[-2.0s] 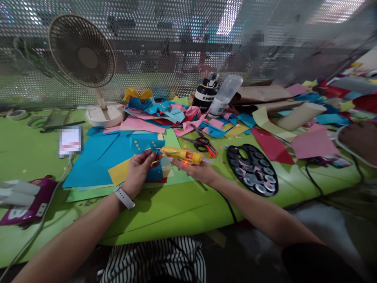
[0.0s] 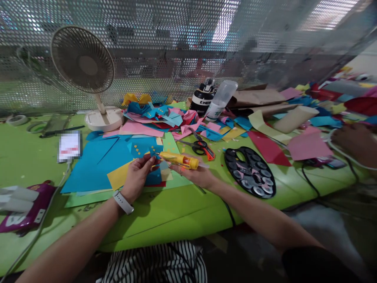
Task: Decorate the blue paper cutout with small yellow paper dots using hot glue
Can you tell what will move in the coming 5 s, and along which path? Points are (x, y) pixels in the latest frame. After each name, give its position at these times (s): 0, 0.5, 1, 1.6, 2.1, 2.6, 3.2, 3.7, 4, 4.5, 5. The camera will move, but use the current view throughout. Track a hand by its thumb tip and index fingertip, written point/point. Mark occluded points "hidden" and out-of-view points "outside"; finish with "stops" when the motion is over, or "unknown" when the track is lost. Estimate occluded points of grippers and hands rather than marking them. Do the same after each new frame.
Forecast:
yellow hot glue gun: (182, 160) (181, 160) (181, 160) (181, 161) (181, 160) (245, 161) (244, 167) stops
metal tweezers: (199, 187) (199, 187) (199, 187) (199, 187) (199, 187) (199, 187) (199, 187) (190, 154) (202, 149) (209, 141) (204, 145)
right hand: (170, 167)/(170, 166) (170, 167)/(169, 163) (170, 167)/(170, 163) (170, 168)/(170, 165) (172, 168)/(179, 168) (235, 169)/(245, 164) (193, 187)/(201, 185) (205, 149)/(202, 149) (203, 133)/(203, 138) (198, 138)/(196, 145) (192, 142)/(191, 148)

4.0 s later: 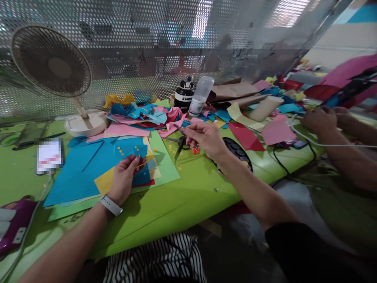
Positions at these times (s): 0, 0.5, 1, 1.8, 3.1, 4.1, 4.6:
metal tweezers: (181, 146) (189, 137) (186, 141) (186, 142) (165, 150) (161, 158) (158, 158)
right hand: (183, 130)/(185, 135) (180, 136)/(181, 142) (176, 139)/(176, 146) (175, 143)/(175, 148) (161, 144)/(159, 144) (155, 157)/(154, 159) (153, 158)/(154, 160)

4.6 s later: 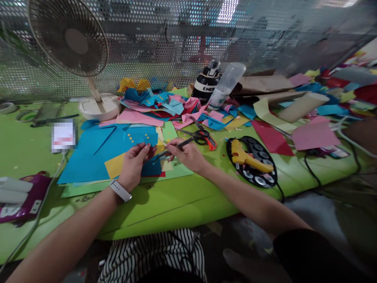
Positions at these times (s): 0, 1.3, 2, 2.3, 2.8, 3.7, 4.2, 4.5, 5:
blue paper cutout with yellow dots: (140, 138) (145, 139) (146, 140) (145, 140) (148, 141) stops
metal tweezers: (174, 148) (187, 140) (186, 141) (185, 142) (191, 140) stops
left hand: (151, 145)/(147, 145) (156, 148)/(152, 148) (158, 150)/(154, 149) (157, 150)/(152, 148) (159, 151)/(155, 150) stops
right hand: (166, 147)/(167, 150) (178, 136)/(178, 137) (178, 137)/(176, 139) (176, 137)/(175, 140) (184, 135)/(182, 136) (183, 133)/(181, 136) (182, 134)/(181, 136) (184, 133)/(182, 135) (186, 132)/(182, 134)

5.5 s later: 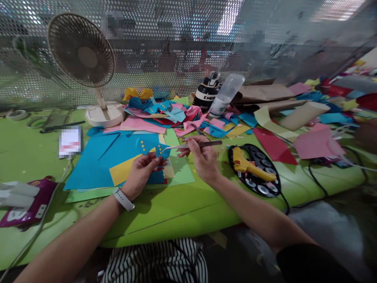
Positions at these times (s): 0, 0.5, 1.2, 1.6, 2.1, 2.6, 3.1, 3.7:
metal tweezers: (193, 145) (194, 145) (180, 152) (181, 154) stops
right hand: (189, 139)/(188, 141) (191, 140)/(187, 140) (169, 151)/(168, 149) stops

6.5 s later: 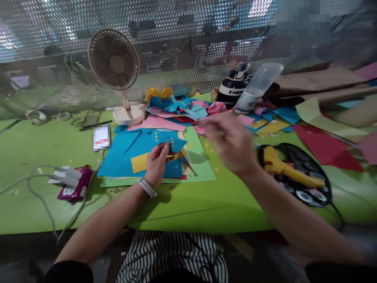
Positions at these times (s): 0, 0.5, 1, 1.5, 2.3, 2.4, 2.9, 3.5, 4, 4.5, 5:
blue paper cutout with yellow dots: (167, 141) (169, 141) (169, 140) (167, 144) (171, 145) (173, 147) (167, 140) (174, 140) (174, 140) (180, 101) (175, 102)
left hand: (171, 145)/(170, 145) (171, 146)/(172, 147) (173, 147)/(173, 146) (177, 150)/(175, 148) (161, 139)/(163, 142) (163, 140)/(160, 142) (157, 138)/(155, 143) (164, 142)/(155, 133) (163, 140)/(160, 137) (154, 139)/(158, 135) (155, 140)/(162, 139)
right hand: (200, 129)/(196, 127) (206, 124)/(203, 123) (182, 144)/(182, 148) (181, 148)/(183, 152) (186, 145)/(189, 148) (186, 144)/(188, 147) (192, 132)/(196, 126) (184, 142)/(187, 144) (186, 141)/(190, 151) (190, 103)/(192, 113) (186, 89)/(183, 93)

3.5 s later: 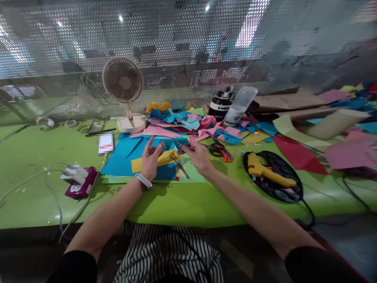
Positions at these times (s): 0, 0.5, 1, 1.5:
blue paper cutout with yellow dots: (172, 144) (172, 144) (177, 113) (173, 114)
left hand: (164, 145)/(156, 138) (162, 144)/(160, 142) (155, 143)/(158, 140) (156, 144)/(162, 144)
right hand: (180, 145)/(183, 148) (182, 145)/(185, 154) (185, 115)/(187, 123) (182, 104)/(180, 107)

